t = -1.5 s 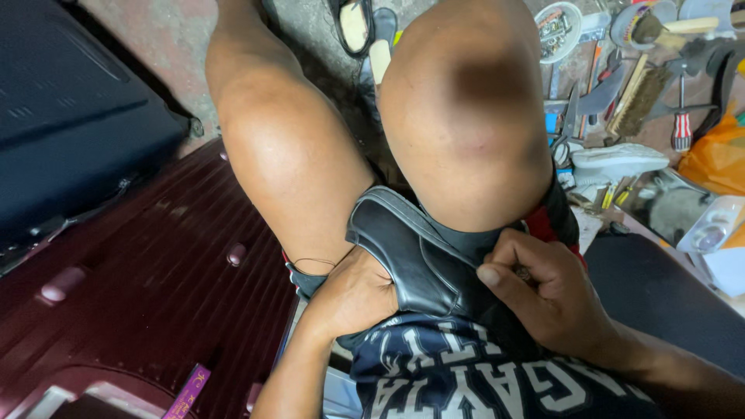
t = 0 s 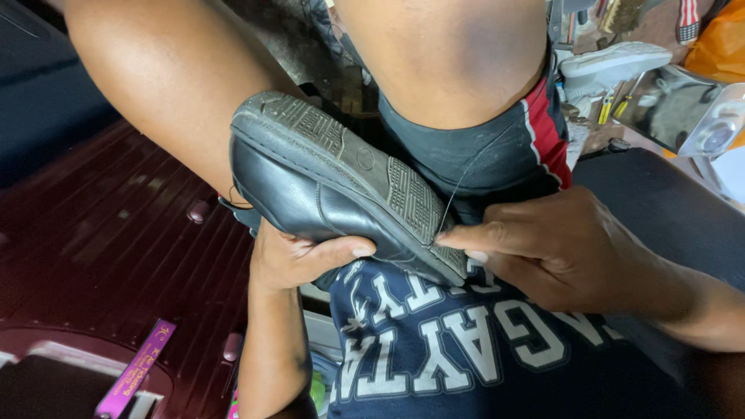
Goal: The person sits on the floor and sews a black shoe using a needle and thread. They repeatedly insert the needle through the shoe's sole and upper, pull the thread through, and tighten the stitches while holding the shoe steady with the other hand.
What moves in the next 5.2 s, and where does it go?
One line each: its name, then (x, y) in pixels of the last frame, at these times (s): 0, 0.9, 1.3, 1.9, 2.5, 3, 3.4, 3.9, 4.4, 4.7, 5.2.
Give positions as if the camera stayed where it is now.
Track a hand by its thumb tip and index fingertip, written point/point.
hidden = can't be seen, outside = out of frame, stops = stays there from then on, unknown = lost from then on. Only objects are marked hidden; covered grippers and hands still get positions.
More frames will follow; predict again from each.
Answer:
black leather shoe: (343, 192) (348, 180) (352, 178) (367, 173) (416, 163) (391, 170) (362, 182) (365, 185) (363, 186) (363, 183) (373, 178)
sewing awl with wooden handle: (471, 250) (454, 230) (467, 218) (489, 200) (550, 166) (531, 182) (482, 206) (462, 213) (463, 207) (468, 206) (562, 181)
black thread: (454, 192) (454, 192) (454, 192) (454, 192) (255, 189) (246, 186) (237, 183) (241, 184) (244, 184) (246, 184) (475, 199)
left hand: (370, 251)/(361, 216) (415, 243)/(400, 204) (422, 235)/(395, 198) (378, 232)/(373, 201) (327, 210)/(307, 179) (282, 191)/(304, 203) (362, 192)/(366, 176) (370, 207)/(369, 170) (356, 204)/(363, 165) (365, 200)/(364, 163) (306, 212)/(299, 199)
right hand: (481, 250)/(441, 237) (503, 255)/(446, 213) (495, 252)/(450, 214) (479, 204)/(464, 190) (526, 189)/(506, 175) (513, 203)/(490, 184) (493, 214)/(467, 197) (486, 235)/(467, 208) (487, 222)/(480, 197) (486, 223)/(526, 199) (509, 202)/(578, 189)

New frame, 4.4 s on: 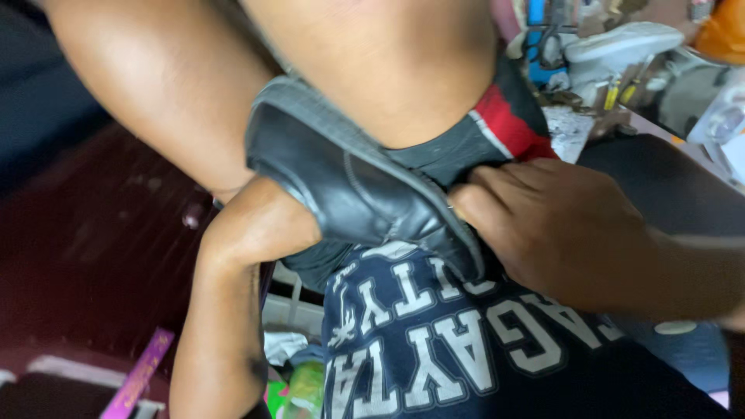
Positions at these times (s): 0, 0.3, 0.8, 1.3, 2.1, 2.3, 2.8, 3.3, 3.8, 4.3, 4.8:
black leather shoe: (355, 186) (354, 184) (357, 186) (340, 169) (348, 168) (352, 164) (350, 172) (337, 165) (338, 168) (339, 171) (357, 194)
sewing awl with wooden handle: (456, 209) (463, 207) (560, 182) (525, 185) (572, 214) (514, 216) (562, 231) (505, 230) (501, 236) (498, 242) (582, 198)
black thread: (230, 192) (232, 192) (479, 194) (474, 214) (406, 236) (416, 237) (448, 240) (453, 256) (416, 217) (426, 174) (434, 136)
left hand: (347, 207)/(353, 166) (355, 203)/(353, 164) (286, 227)/(278, 214) (462, 214)/(453, 204) (374, 250)/(403, 215) (356, 253)/(398, 217) (391, 245)/(419, 204) (464, 288)/(460, 155) (466, 292)/(448, 128) (465, 289)/(429, 116) (267, 205)/(268, 201)
right hand: (482, 224)/(474, 199) (481, 226)/(523, 199) (503, 206)/(578, 189) (501, 229)/(548, 193) (511, 238)/(499, 227) (487, 219)/(449, 178) (525, 267)/(518, 248) (463, 272)/(465, 236) (627, 87)/(640, 64) (504, 239)/(485, 207) (533, 221)/(515, 167)

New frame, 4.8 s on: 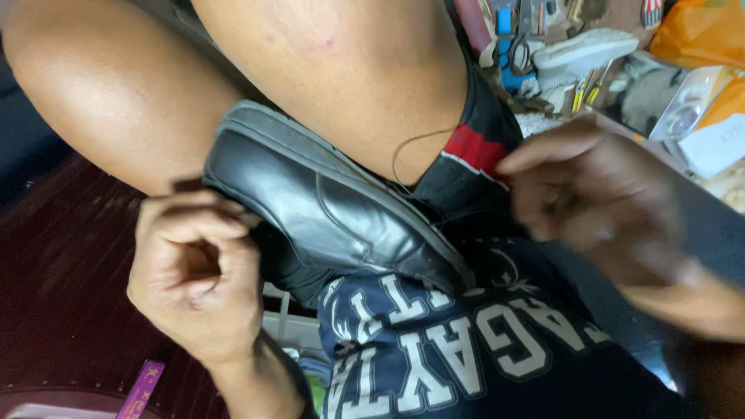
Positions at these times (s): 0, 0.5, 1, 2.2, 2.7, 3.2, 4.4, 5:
black leather shoe: (334, 204) (336, 193) (341, 188) (333, 199) (334, 211) (300, 220) (307, 206) (309, 202)
sewing awl with wooden handle: (556, 200) (477, 217) (472, 209) (497, 207) (471, 212) (406, 222) (433, 259) (418, 246)
black thread: (407, 145) (439, 170) (442, 168) (408, 185) hidden hidden (425, 193) (425, 193)
left hand: (240, 220)/(240, 217) (310, 234)/(284, 245) (182, 215)/(173, 240) (295, 235)/(259, 255) (319, 238)/(325, 212) (305, 254)/(300, 223) (326, 265)/(311, 224) (354, 255)/(347, 229)
right hand: (510, 225)/(490, 172) (431, 265)/(423, 187) (431, 255)/(423, 187) (481, 231)/(490, 215) (438, 240)/(462, 237) (368, 241)/(407, 239) (452, 259)/(411, 249) (476, 268)/(422, 234)

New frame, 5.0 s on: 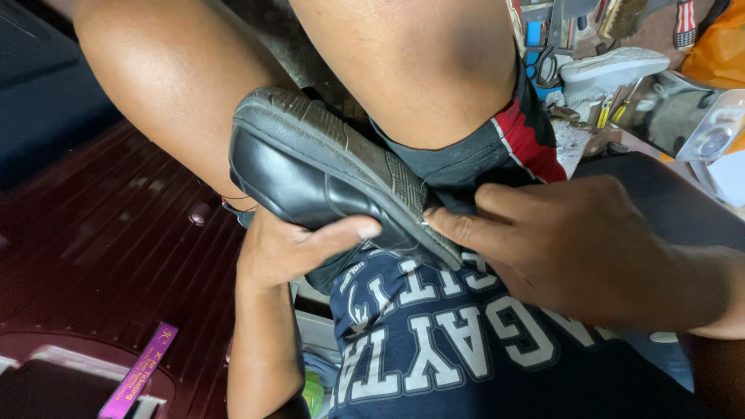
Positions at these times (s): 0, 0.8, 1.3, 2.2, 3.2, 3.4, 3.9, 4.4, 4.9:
black leather shoe: (338, 180) (332, 177) (351, 178) (383, 147) (357, 187) (356, 185) (351, 184) (352, 182) (358, 186)
sewing awl with wooden handle: (436, 227) (455, 209) (466, 198) hidden (441, 208) (438, 206) (433, 207) (435, 214) (448, 210)
black thread: (448, 177) (448, 177) hidden hidden (223, 189) (221, 186) (226, 188) (229, 190) (235, 188)
left hand: (377, 230)/(372, 205) (403, 238)/(376, 197) (315, 212)/(303, 208) (226, 214)/(241, 214) (343, 203)/(352, 175) (339, 205)/(350, 180) (356, 210)/(353, 178) (358, 208)/(357, 180) (361, 213)/(356, 180)
right hand: (491, 252)/(442, 215) (481, 232)/(433, 216) (471, 198)/(452, 191) (431, 169)/(409, 167) (460, 219)/(444, 200) (459, 221)/(441, 203) (452, 223)/(440, 204) (444, 219)/(440, 203) (453, 220)/(471, 207)

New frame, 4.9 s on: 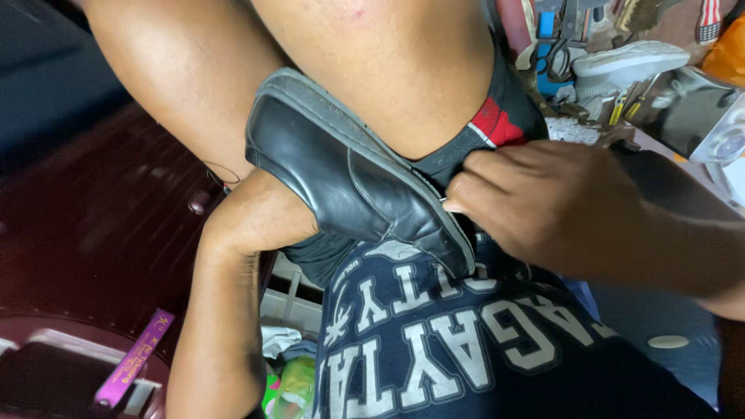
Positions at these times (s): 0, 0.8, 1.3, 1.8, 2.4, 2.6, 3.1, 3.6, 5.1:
black leather shoe: (355, 175) (352, 157) (344, 146) (339, 153) (340, 151) (337, 152) (327, 144) (356, 167) (354, 170)
sewing awl with wooden handle: (449, 203) (546, 187) (563, 179) (543, 230) (630, 93) (595, 128) (510, 213) (493, 205) (453, 196)
black thread: (223, 173) (480, 193) (429, 209) (438, 213) (423, 200) (448, 183) (247, 181) (238, 169) (233, 179)
left hand: (358, 204)/(354, 168) (439, 251)/(409, 213) (417, 219)/(419, 199) (407, 225)/(437, 176) (461, 284)/(451, 121) (464, 277)/(457, 108) (425, 233)/(438, 168) (328, 207)/(314, 206) (327, 191)/(290, 209)
right hand: (455, 213)/(474, 200) (501, 206)/(582, 192) (530, 192)/(504, 153) (499, 261)/(496, 245) (588, 78)/(600, 41) (672, 76)/(690, 20) (512, 191)/(484, 154) (442, 252)/(456, 160) (437, 260)/(420, 161)

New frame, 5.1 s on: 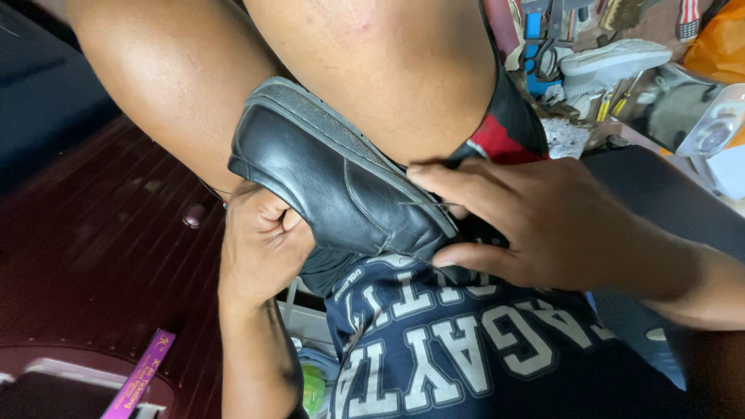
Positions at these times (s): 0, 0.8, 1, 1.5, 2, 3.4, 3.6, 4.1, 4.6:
black leather shoe: (347, 180) (356, 188) (352, 190) (351, 182) (343, 200) (339, 185) (335, 184) (361, 179) (388, 169)
sewing awl with wooden handle: (448, 205) (469, 194) (456, 189) (461, 187) hidden hidden hidden (494, 192) (511, 159)
black thread: (223, 192) (436, 179) (436, 172) (434, 166) hidden (215, 186) (215, 186) (253, 196) (291, 201)
left hand: (319, 202)/(283, 222) (328, 219)/(347, 179) (351, 217)/(350, 160) (368, 231)/(354, 174) (353, 244)/(345, 204) (401, 241)/(365, 198) (398, 247)/(376, 205) (181, 194)/(174, 205) (301, 223)/(291, 221)
right hand: (434, 271)/(413, 170) (442, 203)/(461, 220) (421, 190)/(447, 205) (450, 184)/(453, 204) (488, 231)/(457, 220) (483, 250)/(451, 224) (475, 244)/(457, 232) (467, 206)/(459, 190) (489, 181)/(464, 165)

